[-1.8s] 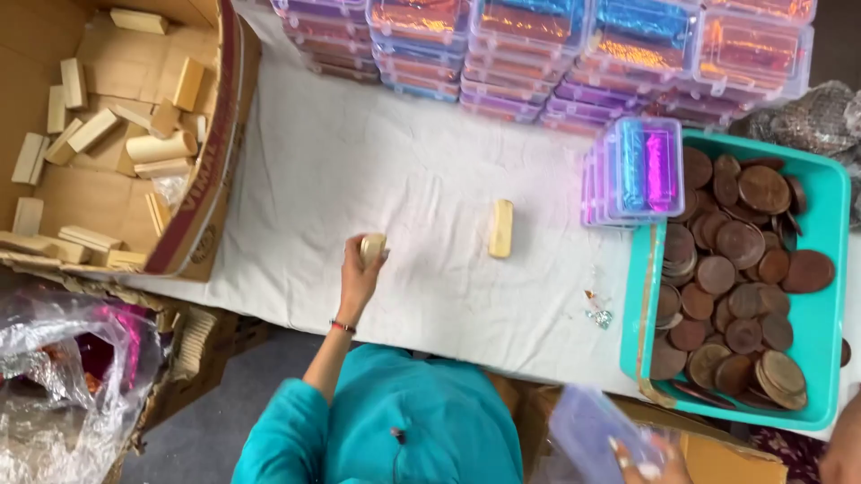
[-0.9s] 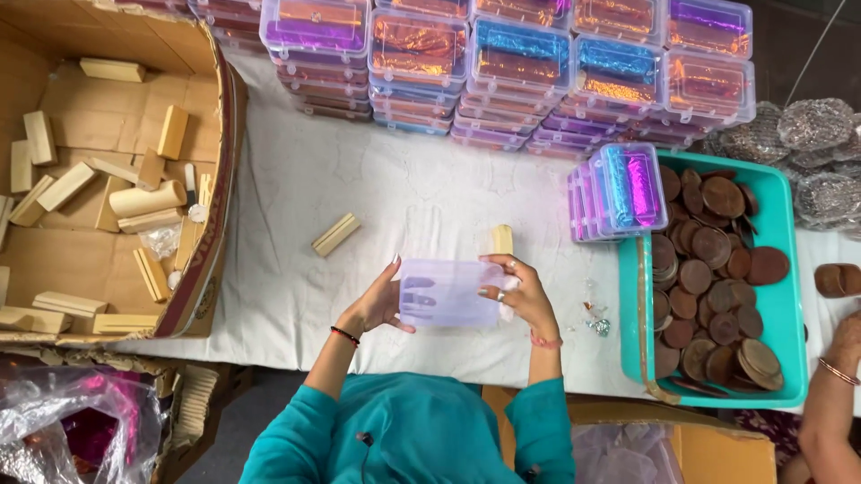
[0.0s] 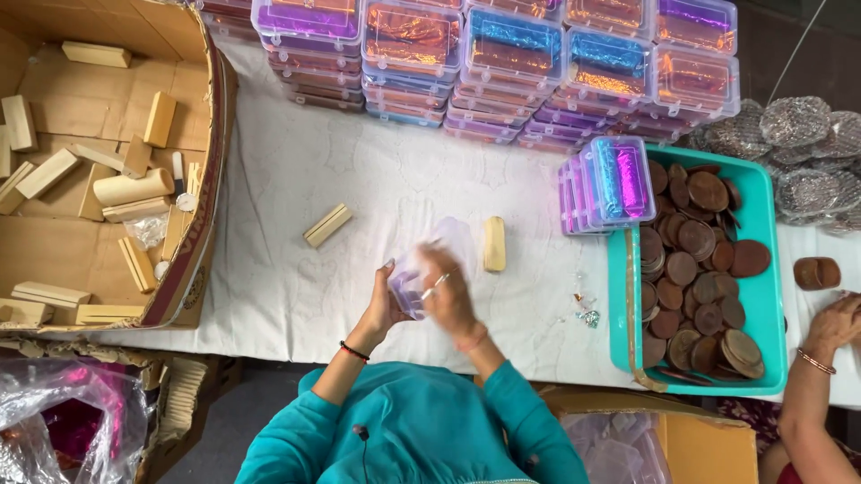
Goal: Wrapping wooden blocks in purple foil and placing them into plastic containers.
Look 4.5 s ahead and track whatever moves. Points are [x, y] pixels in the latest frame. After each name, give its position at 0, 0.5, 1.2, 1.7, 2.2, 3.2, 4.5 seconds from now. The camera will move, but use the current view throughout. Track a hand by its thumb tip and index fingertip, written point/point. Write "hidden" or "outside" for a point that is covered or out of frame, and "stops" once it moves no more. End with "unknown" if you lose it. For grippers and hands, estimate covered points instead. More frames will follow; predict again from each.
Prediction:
clear plastic hinged container: [433, 263] [435, 259] [426, 270] [429, 279] [428, 293] [403, 265] [417, 266]
small white wiping cloth: [428, 276] [405, 286] [464, 241] [466, 234] [465, 273] [431, 266] [431, 265]
left hand: [390, 268]/[424, 275] [382, 276]/[401, 285] [374, 262]/[429, 268] [376, 265]/[419, 273] [373, 267]/[397, 273] [359, 259]/[376, 241] [366, 264]/[389, 255]
right hand: [434, 273]/[423, 248] [419, 294]/[411, 279] [454, 271]/[446, 252] [481, 251]/[472, 230] [460, 278]/[453, 268] [436, 284]/[427, 253] [419, 297]/[411, 271]

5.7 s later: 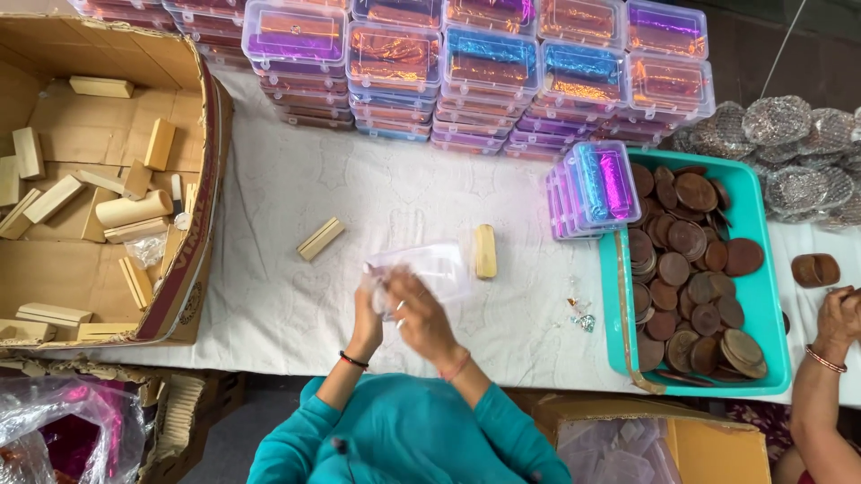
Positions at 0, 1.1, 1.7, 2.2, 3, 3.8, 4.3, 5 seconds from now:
clear plastic hinged container: [422, 276] [396, 280] [399, 284] [424, 302] [426, 320] [436, 291] [411, 285] [394, 272]
small white wiping cloth: [379, 282] [434, 299] [439, 301] [481, 260] [418, 262] [408, 253] [447, 265] [421, 263]
left hand: [377, 278]/[392, 270] [325, 270]/[373, 267] [339, 268]/[377, 267] [400, 291]/[400, 273] [395, 281]/[418, 292] [390, 280]/[404, 300] [373, 279]/[401, 286] [350, 266]/[383, 269]
right hand: [411, 297]/[397, 274] [442, 297]/[430, 289] [448, 294]/[444, 284] [490, 251]/[487, 239] [430, 278]/[432, 266] [421, 282]/[413, 260] [449, 272]/[440, 251] [415, 297]/[413, 289]

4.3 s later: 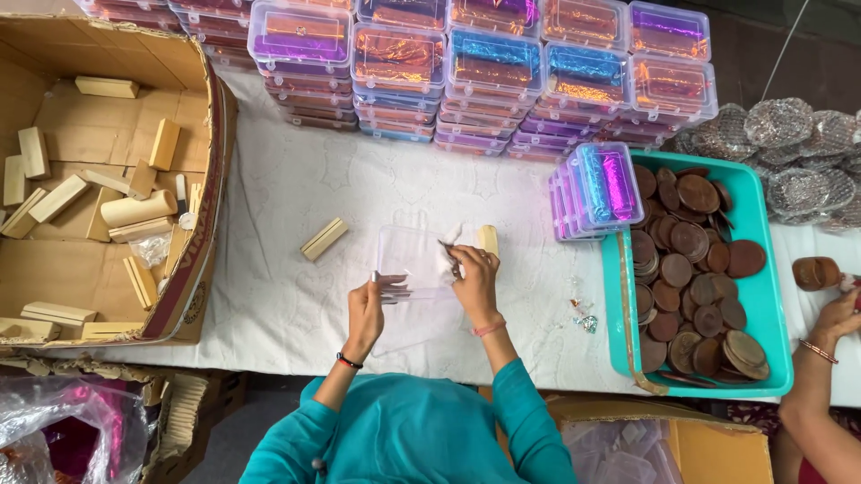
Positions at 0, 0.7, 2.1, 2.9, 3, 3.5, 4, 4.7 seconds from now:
clear plastic hinged container: [416, 282] [400, 268] [419, 243] [391, 181] stops
pair of flat wooden blocks: [324, 238] [324, 238] [324, 238] [324, 238] [322, 222] [325, 225] [333, 243] [305, 222]
small white wiping cloth: [451, 263] [424, 262] [433, 308] [410, 256] [403, 244] [411, 277] [432, 301] [429, 309]
left hand: [378, 276]/[405, 283] [355, 264]/[387, 267] [374, 228]/[401, 234] [351, 241]/[329, 217] [337, 242]/[312, 214] [333, 246]/[313, 224] [337, 258]/[330, 239] [329, 357]/[302, 339]
right hand: [452, 270]/[444, 249] [419, 295]/[417, 287] [451, 305]/[441, 308] [414, 252]/[416, 248] [409, 240]/[412, 237] [417, 271]/[426, 251] [435, 291]/[437, 283] [430, 293]/[431, 286]

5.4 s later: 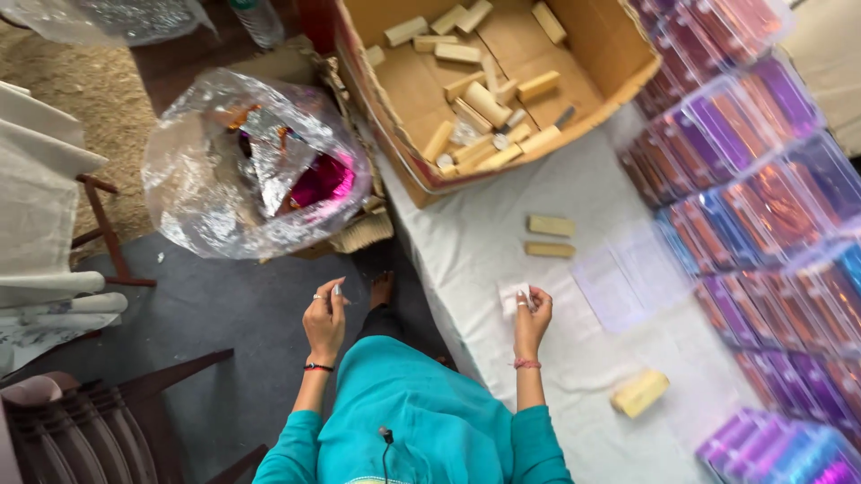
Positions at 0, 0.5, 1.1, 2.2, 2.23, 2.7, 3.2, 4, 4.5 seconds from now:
thick pale wooden block: [639, 393] [639, 393] [639, 393] [639, 393] [639, 393] [639, 393] [616, 368] [579, 349] [572, 361]
small white wiping cloth: [513, 298] [500, 262] [487, 220] stops
purple and silver foil sheet: hidden [353, 184] [340, 179] [557, 349] [559, 348] [557, 346] [555, 351] [527, 368] [534, 363]
left hand: [334, 287]/[339, 281] [359, 188]/[353, 178] [330, 187]/[336, 183] [570, 322]/[575, 307] [567, 333]/[573, 317] [531, 390]/[569, 346] [515, 392]/[558, 358] [564, 349]/[587, 334] [550, 346]/[569, 342]
right hand: [522, 292]/[532, 289] [510, 206]/[505, 195] [509, 297]/[505, 290] [542, 394]/[536, 389] [542, 396]/[536, 392] [615, 399]/[643, 416] [600, 381]/[621, 381] [564, 367]/[577, 345] [580, 352]/[587, 348]

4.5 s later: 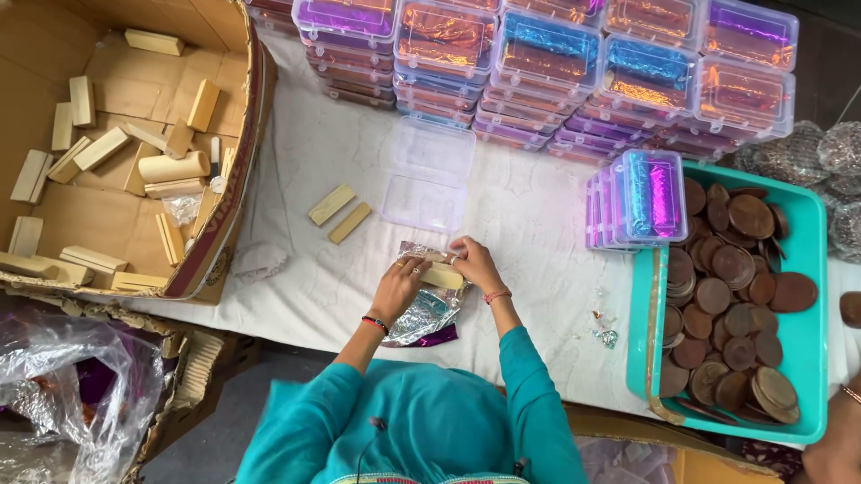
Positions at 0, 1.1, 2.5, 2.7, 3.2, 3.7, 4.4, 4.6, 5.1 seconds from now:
thick pale wooden block: [441, 276] [430, 292] [418, 302] [410, 294] hidden hidden hidden hidden hidden
purple and silver foil sheet: [426, 301] [427, 295] [419, 292] [429, 288] [423, 296] [418, 295] [424, 281] [433, 278] [435, 280]
left hand: [420, 281]/[428, 263] [420, 301]/[424, 279] [421, 333]/[431, 322] [425, 319]/[437, 306] [424, 276]/[420, 256] [410, 312]/[402, 300] [412, 287]/[412, 283] [412, 282]/[409, 276] [417, 282]/[419, 282]
right hand: [450, 255]/[454, 245] [448, 296]/[439, 284] [450, 308]/[443, 289] [440, 337]/[438, 292] [450, 312]/[448, 309] [448, 312]/[448, 306] [450, 285]/[449, 279] [454, 277]/[455, 284] [464, 280]/[463, 287]

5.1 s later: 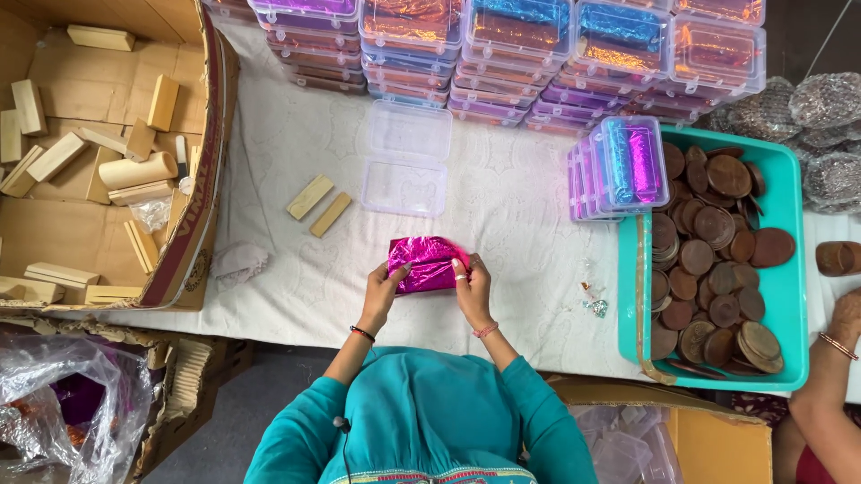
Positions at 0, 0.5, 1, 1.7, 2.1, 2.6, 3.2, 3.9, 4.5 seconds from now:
left hand: [408, 268]/[410, 268] [406, 273]/[402, 259] [411, 269]/[409, 265] [384, 263]/[392, 268] [385, 264]/[394, 269] [398, 267]/[401, 271] [410, 279]/[409, 268] [406, 272]/[404, 258] [402, 276]/[402, 265]
right hand: [455, 262]/[455, 270] [450, 266]/[448, 262] [450, 266]/[449, 263] [461, 268]/[462, 264] [455, 278]/[459, 273] [456, 274]/[460, 251] [441, 279]/[442, 277] [444, 276]/[447, 273] [447, 271]/[443, 268]

